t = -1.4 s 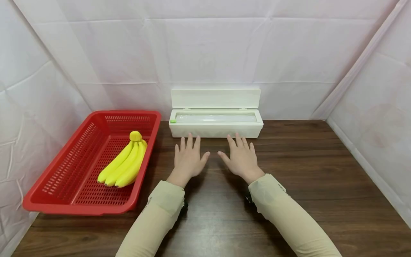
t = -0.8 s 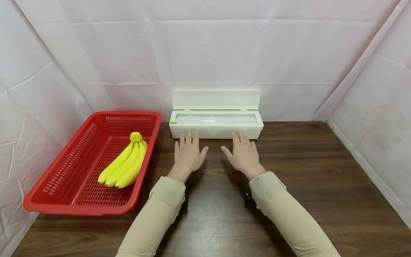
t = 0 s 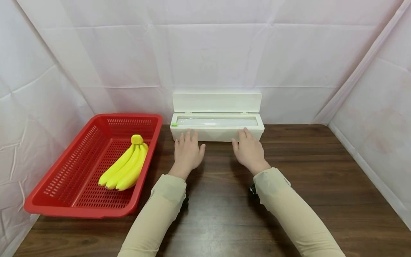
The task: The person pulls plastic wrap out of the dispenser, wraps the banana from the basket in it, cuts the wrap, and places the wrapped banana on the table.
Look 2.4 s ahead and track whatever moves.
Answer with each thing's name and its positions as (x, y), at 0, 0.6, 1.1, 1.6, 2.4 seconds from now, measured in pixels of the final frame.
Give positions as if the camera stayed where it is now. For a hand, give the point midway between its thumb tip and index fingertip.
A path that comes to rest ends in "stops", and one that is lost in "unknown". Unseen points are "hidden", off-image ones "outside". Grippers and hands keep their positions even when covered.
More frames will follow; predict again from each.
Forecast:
left hand: (206, 137) (205, 133) (204, 128) (204, 126) (202, 123)
right hand: (240, 135) (244, 131) (249, 127) (254, 125) (257, 122)

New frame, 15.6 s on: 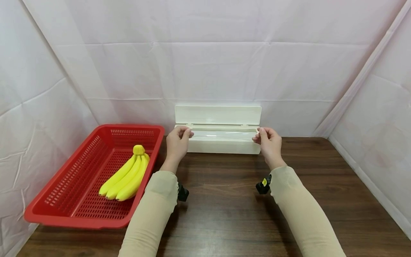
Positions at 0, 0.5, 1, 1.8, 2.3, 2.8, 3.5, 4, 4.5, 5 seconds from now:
clear plastic wrap: (221, 133) (221, 133) (222, 133) (222, 134) (222, 135) (222, 136) (222, 137) (222, 139) (222, 141) (222, 143)
left hand: (196, 130) (197, 130) (197, 130) (197, 132) (196, 133) (196, 134) (195, 136) (194, 138) (194, 141) (194, 144)
right hand: (262, 129) (263, 129) (264, 129) (265, 130) (265, 131) (266, 132) (267, 134) (267, 135) (267, 138) (266, 142)

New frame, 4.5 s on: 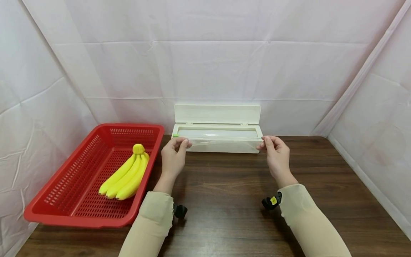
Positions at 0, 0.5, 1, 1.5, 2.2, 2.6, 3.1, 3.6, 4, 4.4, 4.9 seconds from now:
clear plastic wrap: (222, 140) (221, 142) (221, 144) (221, 147) (220, 151) (220, 154) (220, 156) (219, 158) (219, 159) stops
left hand: (194, 140) (193, 143) (193, 147) (193, 151) (193, 157) (193, 160) (194, 164) (194, 167) (195, 170) (195, 174) (195, 177)
right hand: (266, 137) (266, 141) (265, 144) (265, 148) (263, 154) (262, 157) (261, 160) (260, 163) (259, 166) (258, 169) (258, 171)

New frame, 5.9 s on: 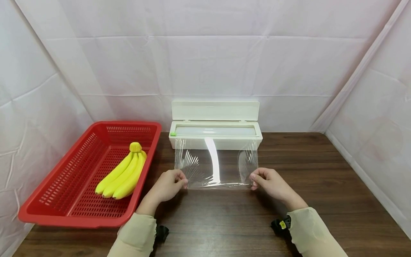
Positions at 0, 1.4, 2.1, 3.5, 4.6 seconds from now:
clear plastic wrap: (216, 163) (216, 167) (217, 169) (217, 173) (217, 175)
left hand: (193, 181) (193, 189) (193, 192) (192, 199) (192, 204)
right hand: (255, 176) (253, 184) (254, 187) (253, 194) (253, 200)

